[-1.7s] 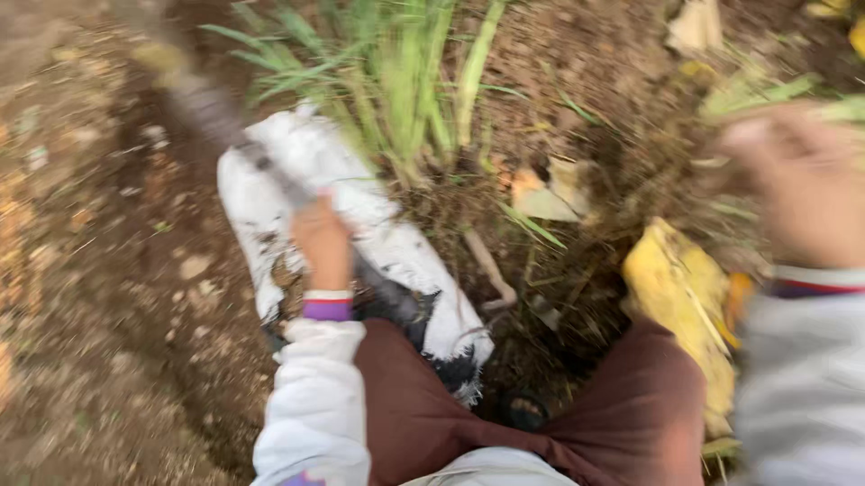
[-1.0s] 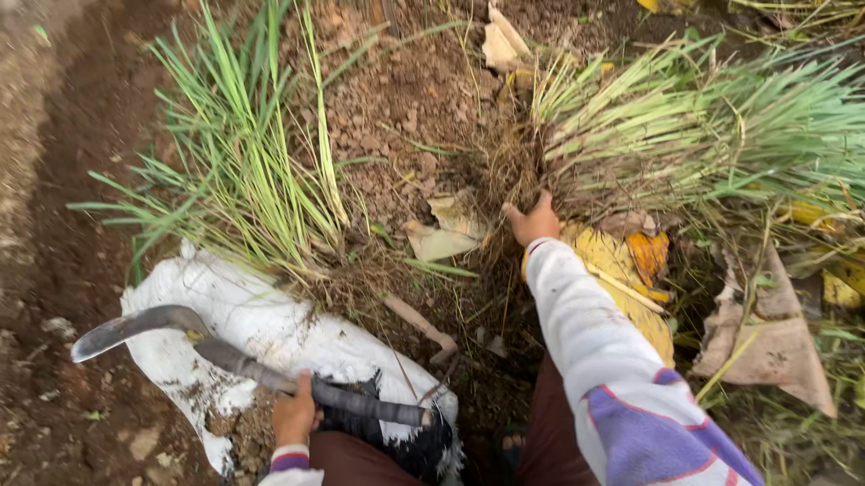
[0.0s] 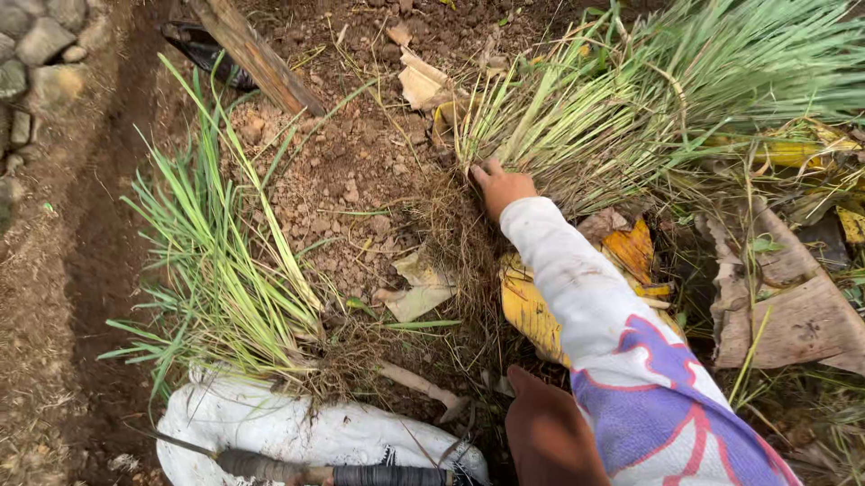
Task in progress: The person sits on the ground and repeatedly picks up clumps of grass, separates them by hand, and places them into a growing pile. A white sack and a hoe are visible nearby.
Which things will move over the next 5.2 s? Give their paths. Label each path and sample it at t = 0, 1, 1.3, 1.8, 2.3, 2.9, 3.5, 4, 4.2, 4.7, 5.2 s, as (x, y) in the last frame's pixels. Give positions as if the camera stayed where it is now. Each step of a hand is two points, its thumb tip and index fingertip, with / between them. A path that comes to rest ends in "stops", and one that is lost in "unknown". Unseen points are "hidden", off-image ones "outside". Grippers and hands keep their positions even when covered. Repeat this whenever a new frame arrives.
curved sickle with wrapped handle: (277, 470) outside outside stops
large rooted lemongrass clump: (595, 121) (642, 213) (628, 199) (618, 197) (619, 215) (578, 194) (520, 204) (535, 230) (556, 205) (534, 181) (545, 196)
small lemongrass bunch: hidden (612, 238) (535, 219) (435, 268) (378, 320) (408, 307) (111, 391) (177, 347) stops
small lemongrass bunch: hidden hidden hidden hidden hidden hidden hidden hidden hidden (573, 229) (631, 321)
left hand: (334, 461)/(306, 464) (549, 313)/(541, 285) (531, 306)/(517, 281) (497, 297)/(491, 299) (497, 326)/(493, 321) (479, 303)/(483, 308) (181, 449)/(175, 461) (486, 309)/(486, 274) (510, 291)/(478, 229) (492, 260)/(465, 226) (493, 268)/(466, 231)
right hand: (497, 190)/(474, 165) (547, 331)/(557, 315) (532, 310)/(536, 291) (530, 296)/(534, 282) (527, 313)/(531, 299) (522, 291)/(540, 277) (483, 290)/(484, 274) (518, 315)/(523, 319) (523, 324)/(530, 334) (544, 266)/(559, 239) (526, 312)/(526, 300)

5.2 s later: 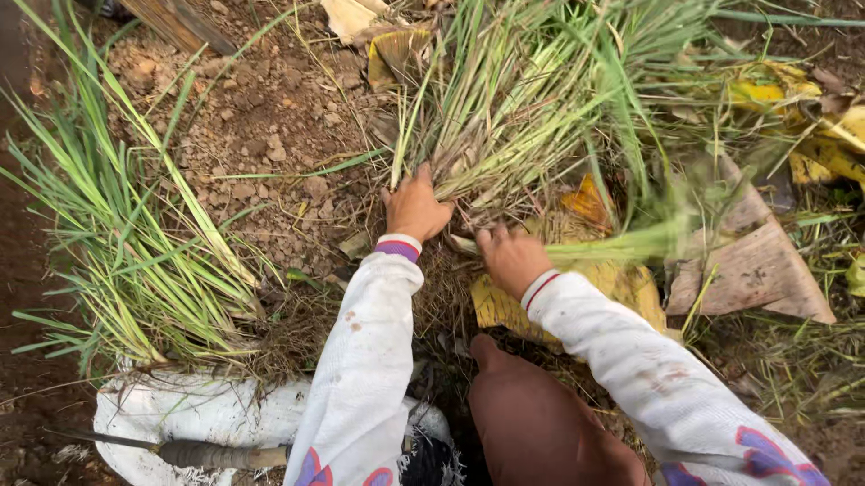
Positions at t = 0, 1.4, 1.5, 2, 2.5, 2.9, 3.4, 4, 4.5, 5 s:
large rooted lemongrass clump: (507, 108) (444, 126) (444, 126) (444, 126) (502, 121) (518, 127) (467, 137) (421, 146) (376, 214) (376, 214)
small lemongrass bunch: (601, 250) (209, 227) (151, 255) (176, 293) (176, 293) (176, 293) (176, 293) (176, 293) (176, 293) hidden
small lemongrass bunch: hidden hidden hidden (543, 214) (568, 220) (576, 324) (571, 375) (733, 379) (373, 172) (176, 275)
left hand: (454, 203)/(422, 164) (294, 312)/(289, 298) (233, 312)/(204, 313) (421, 256)/(407, 225) (440, 219)/(423, 186) (456, 215)/(434, 197) (446, 217)/(419, 204) (385, 222)/(364, 204) (376, 334)/(381, 311) (180, 414)/(201, 388)
right hand: (492, 249)/(492, 236) (440, 268)/(421, 243) (449, 219)/(435, 188) (462, 230)/(456, 215) (501, 240)/(498, 215) (494, 299)/(502, 289) (492, 340)/(506, 330) (749, 411)/(746, 376) (333, 347)/(271, 326) (238, 405)/(219, 369)

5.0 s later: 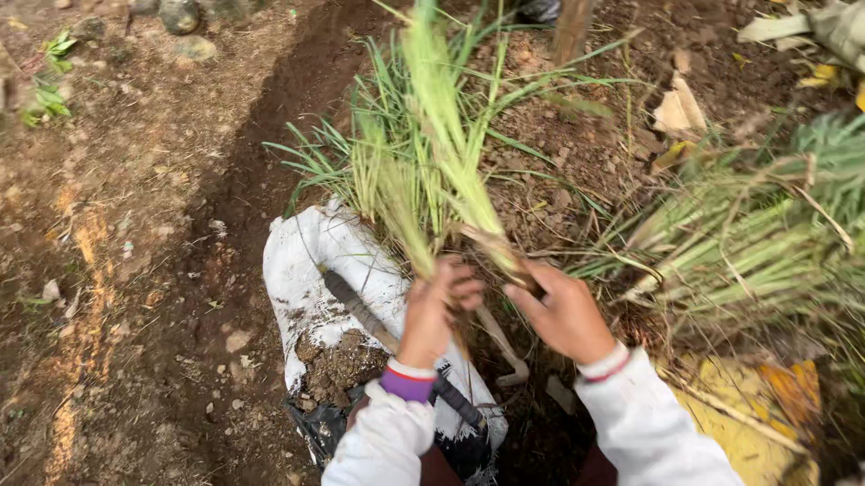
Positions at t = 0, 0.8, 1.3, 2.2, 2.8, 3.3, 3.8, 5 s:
large rooted lemongrass clump: (737, 236) (737, 236) (787, 241) (707, 233) (691, 235) (667, 231) (676, 231) (691, 235)
small lemongrass bunch: (466, 189) (408, 203) (408, 203) (408, 203) (408, 203) (408, 203) (408, 203) hidden
small lemongrass bunch: hidden hidden hidden hidden (721, 355) outside (771, 313) hidden
left hand: (441, 269)/(453, 264) (592, 308)/(587, 289) (640, 284)/(618, 260) (577, 291)/(570, 274) (625, 326)/(587, 258) (597, 298)/(571, 241) (602, 380)/(611, 319) (608, 318)/(615, 283)
right hand: (506, 293)/(510, 262) (634, 356)/(648, 326) (633, 324)/(650, 291) (619, 342)/(644, 301) (619, 357)/(627, 356) (643, 441)/(664, 430) (611, 369)/(612, 351) (633, 363)/(641, 367)

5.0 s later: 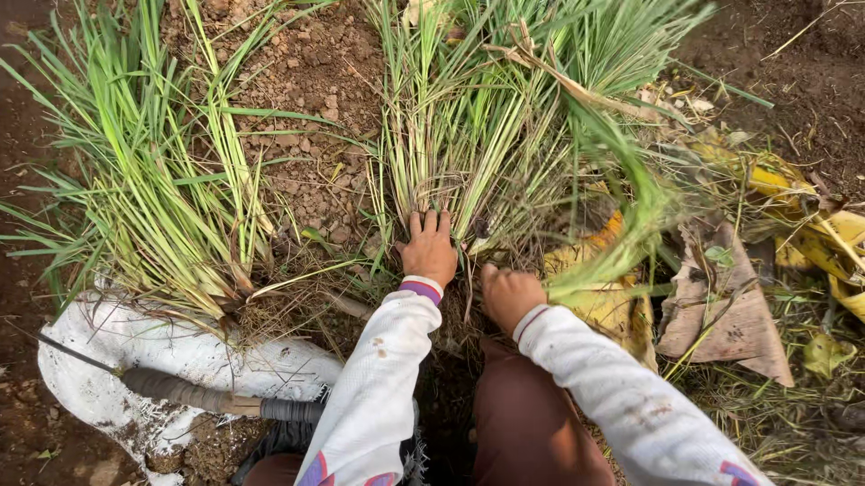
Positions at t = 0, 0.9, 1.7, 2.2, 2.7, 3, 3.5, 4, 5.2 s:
large rooted lemongrass clump: (487, 135) (461, 159) (462, 145) (462, 145) (462, 145) (462, 145) (467, 159) (466, 160) (457, 167)
small lemongrass bunch: (601, 267) (625, 434) (541, 242) (147, 198) (125, 219) (143, 241) (143, 241) (143, 241) hidden
small lemongrass bunch: hidden hidden hidden hidden hidden hidden (571, 214) (639, 384) (119, 243)
left hand: (453, 251)/(445, 213) (451, 247)/(430, 220) (416, 418)/(395, 317) (175, 303)/(150, 276) (218, 294)/(165, 281) (417, 278)/(417, 257) (445, 276)/(424, 236) (452, 266)/(437, 237) (286, 307)/(266, 287)
right hand: (492, 280)/(500, 280) (479, 332)/(486, 331) (414, 356)/(387, 326) (334, 340)/(320, 296) (450, 253)/(440, 226) (472, 278)/(462, 249) (500, 286)/(500, 275) (509, 344)/(504, 317) (484, 289)/(457, 247)

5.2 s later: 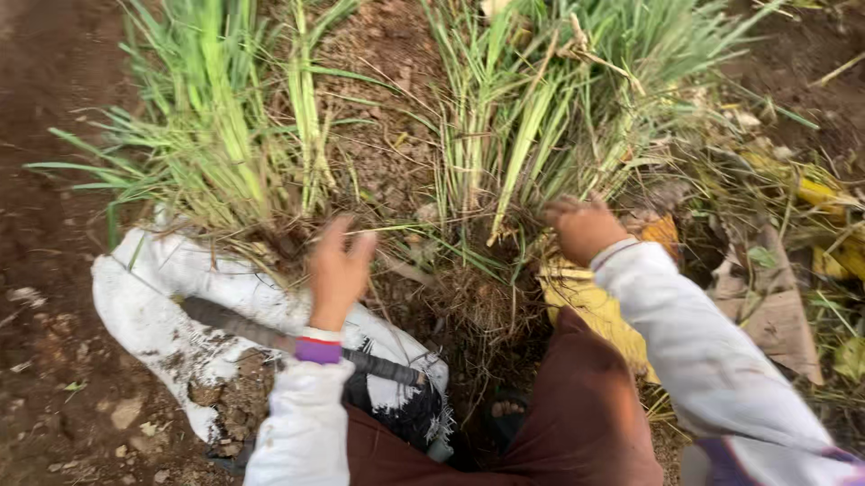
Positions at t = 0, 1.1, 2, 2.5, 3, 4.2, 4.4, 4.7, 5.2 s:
large rooted lemongrass clump: (541, 128) (551, 127) (552, 140) (535, 135) (520, 136) (513, 149) (517, 142) (520, 153) (517, 155)
small lemongrass bunch: hidden (461, 157) (397, 195) (369, 231) (333, 313) (290, 197) stops
thin lemongrass stalk: hidden hidden hidden hidden hidden hidden hidden (448, 184) (436, 241)
left hand: (368, 239)/(348, 220) (504, 224)/(487, 216) (475, 235)/(466, 227) (469, 233)/(471, 231) (444, 268)/(451, 269) (429, 241)/(423, 247) (477, 237)/(456, 226) (463, 240)/(462, 245) (405, 297)/(412, 306)
right hand: (549, 245)/(527, 204) (531, 238)/(539, 206) (540, 235)/(542, 224) (488, 221)/(503, 191) (496, 222)/(500, 195) (473, 244)/(485, 222) (495, 239)/(502, 216) (500, 245)/(508, 225) (498, 245)/(512, 223)

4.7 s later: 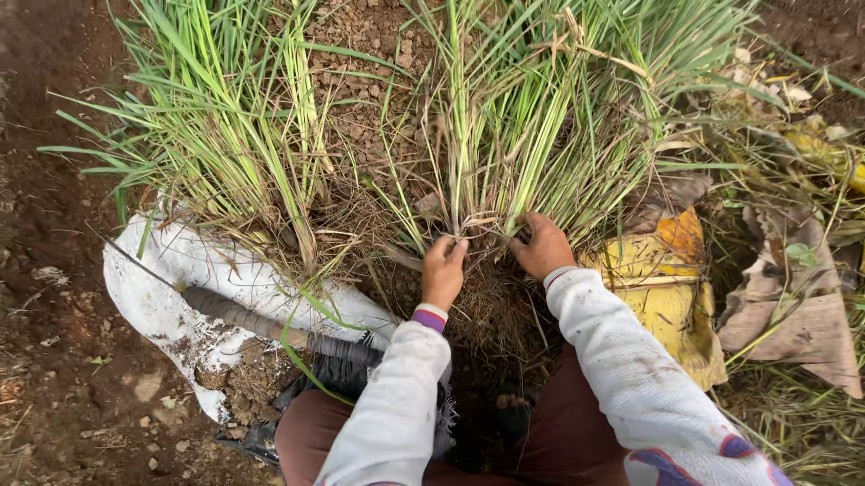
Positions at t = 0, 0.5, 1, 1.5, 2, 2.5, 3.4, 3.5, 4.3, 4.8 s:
large rooted lemongrass clump: (534, 142) (530, 144) (534, 146) (538, 128) (520, 144) (504, 150) (524, 155) (520, 151) (530, 149) (458, 171)
thin lemongrass stalk: (453, 175) (439, 238) (116, 294) hidden hidden hidden hidden hidden hidden hidden
small lemongrass bunch: hidden hidden hidden (526, 163) (632, 261) (773, 205) hidden hidden hidden hidden
small lemongrass bunch: hidden hidden hidden hidden hidden hidden (392, 196) (388, 194) (342, 268) (204, 258)
small lemongrass bunch: hidden hidden hidden hidden hidden hidden (549, 155) (543, 150) (496, 158) (513, 137)
left hand: (467, 237)/(467, 243) (405, 299)/(412, 307) (172, 307)/(183, 301) (483, 262)/(484, 229) (467, 260)/(475, 225) (464, 239)/(441, 226) (473, 252)/(460, 234) (469, 252)/(457, 232) (446, 315)/(451, 303) (296, 316)/(251, 281)
right hand: (508, 243)/(519, 221) (507, 243)/(523, 218) (538, 216)/(554, 213) (494, 224)/(504, 214) (546, 264)/(540, 281) (678, 222)/(675, 230) (520, 238)/(546, 228) (520, 235)/(544, 229) (492, 230)/(511, 228) (479, 207)/(491, 211)

